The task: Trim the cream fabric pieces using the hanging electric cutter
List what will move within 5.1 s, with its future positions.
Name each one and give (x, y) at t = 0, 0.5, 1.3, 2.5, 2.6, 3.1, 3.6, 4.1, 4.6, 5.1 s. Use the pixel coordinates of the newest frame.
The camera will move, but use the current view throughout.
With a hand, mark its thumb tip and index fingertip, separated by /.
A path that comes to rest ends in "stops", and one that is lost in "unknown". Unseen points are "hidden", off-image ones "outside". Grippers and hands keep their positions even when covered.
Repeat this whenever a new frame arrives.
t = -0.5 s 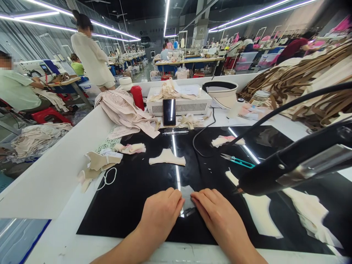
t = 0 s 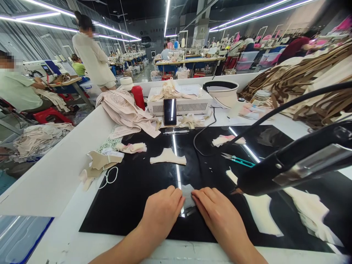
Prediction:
translucent mesh fabric piece: (188, 197) (190, 195) (192, 195) (202, 211) stops
black electric cutter: (297, 159) (297, 159) (297, 159) (292, 157) (292, 157) (276, 167) (256, 168) (253, 167) (248, 167) (236, 167)
left hand: (179, 196)/(178, 201) (192, 204)/(194, 197) (193, 206)/(194, 197) (203, 228)/(194, 209) (204, 228)/(194, 209) (205, 227)/(199, 213) (203, 225)/(200, 212) (203, 226)/(199, 213) (204, 225)/(198, 212) (203, 221)/(197, 211)

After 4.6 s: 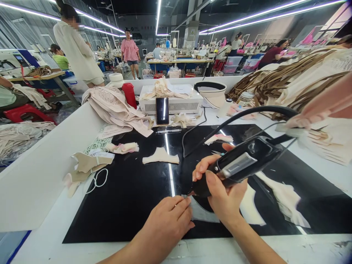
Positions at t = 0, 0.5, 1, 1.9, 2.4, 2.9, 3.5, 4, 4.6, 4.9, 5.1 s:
translucent mesh fabric piece: (197, 210) (197, 210) (197, 210) (197, 210) (197, 210) (197, 210) (197, 210) (197, 210) (197, 210) (187, 213) (180, 211)
black electric cutter: (238, 164) (227, 164) (240, 163) (276, 178) (278, 190) (278, 189) (276, 183) (276, 183) (290, 192) (284, 188) (249, 188)
left hand: (197, 222)/(191, 210) (195, 218)/(190, 209) (192, 214)/(183, 202) (199, 218)/(202, 213) (203, 210)/(203, 210) (205, 212)/(204, 212) (203, 213)/(204, 214) (207, 217)/(208, 216) (205, 221)/(208, 216) (167, 228)/(172, 209) (163, 230)/(165, 215)
right hand: (205, 168)/(221, 150) (199, 167)/(213, 149) (214, 171)/(228, 155) (247, 186)/(264, 164) (247, 198)/(262, 172) (247, 197)/(262, 172) (241, 192)/(260, 168) (247, 190)/(264, 168) (250, 197)/(268, 173) (249, 204)/(257, 171) (214, 208)/(224, 174)

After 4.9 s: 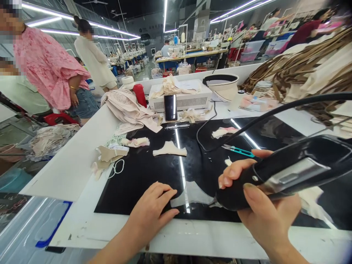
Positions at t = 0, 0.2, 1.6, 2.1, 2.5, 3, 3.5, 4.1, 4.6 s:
translucent mesh fabric piece: (192, 195) (187, 194) (172, 198) (172, 198) (185, 194) (187, 195) (189, 197) stops
black electric cutter: (286, 172) (245, 171) (201, 168) (198, 169) (232, 169) (248, 166) (229, 155) (224, 154) (225, 164)
left hand: (175, 209)/(179, 194) (172, 211)/(174, 199) (157, 201)/(163, 200) (161, 204)/(169, 200) (166, 210)/(173, 204) (175, 206)/(181, 201) (183, 218)/(191, 186) (186, 221)/(189, 187) (186, 223)/(189, 186)
right hand: (242, 180)/(254, 154) (210, 182)/(221, 157) (174, 178)/(185, 157) (174, 180)/(185, 157) (202, 178)/(212, 155) (214, 177)/(223, 153) (201, 167)/(212, 148) (194, 167)/(205, 148) (194, 175)/(204, 155)

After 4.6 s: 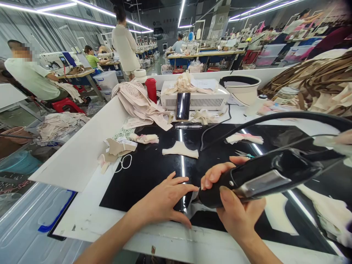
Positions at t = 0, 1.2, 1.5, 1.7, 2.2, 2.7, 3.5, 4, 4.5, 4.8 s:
translucent mesh fabric piece: (197, 205) (189, 191) (188, 191) (186, 190) (186, 190) (186, 190) (186, 190) (186, 190) (195, 196) (194, 196)
black electric cutter: (263, 176) (311, 183) (307, 182) (294, 178) (255, 165) (249, 163) (257, 182) (256, 185) (291, 169) (291, 170)
left hand: (195, 229)/(199, 190) (171, 174)/(179, 177) (196, 208)/(201, 190) (192, 221)/(200, 190) (191, 225)/(198, 189) (191, 226)/(195, 187) (190, 224)/(197, 189) (188, 223)/(196, 187) (184, 227)/(189, 202) (184, 230)/(191, 205)
right hand: (220, 184)/(232, 162) (262, 188)/(276, 164) (256, 187)/(272, 164) (247, 186)/(261, 162) (219, 171)/(235, 152) (216, 169)/(232, 152) (217, 190)/(230, 165) (216, 192)/(230, 168) (245, 174)/(261, 155) (243, 175)/(260, 155)

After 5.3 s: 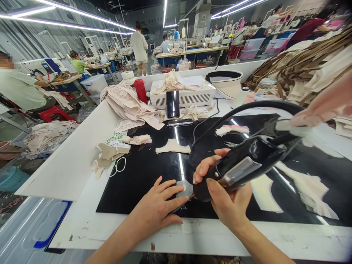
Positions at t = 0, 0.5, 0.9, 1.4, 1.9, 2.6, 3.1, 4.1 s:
black electric cutter: (242, 164) (244, 157) (244, 159) (240, 166) (233, 170) (256, 152) (246, 155) (266, 151)
left hand: (179, 224)/(189, 199) (184, 210)/(192, 194) (183, 210)/(193, 194) (184, 212)/(194, 195) (184, 214)/(193, 197) (191, 203)/(199, 185) (191, 202)/(198, 185) (194, 195)/(203, 180)
right hand: (206, 176)/(218, 155) (213, 165)/(227, 147) (214, 170)/(225, 150) (210, 177)/(220, 154) (206, 181)/(216, 158) (227, 158)/(244, 142) (221, 159)/(239, 143) (238, 153)/(259, 138)

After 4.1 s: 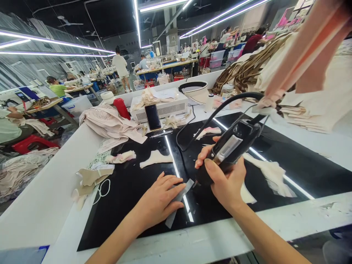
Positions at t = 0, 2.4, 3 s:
translucent mesh fabric piece: (179, 200) (167, 193) (159, 168)
black electric cutter: (228, 150) hidden (232, 140)
left hand: (182, 204)/(188, 187) (164, 179)/(164, 177) (156, 165)/(154, 157)
right hand: (201, 158)/(215, 142) (168, 179)/(174, 186) (165, 165)/(164, 169)

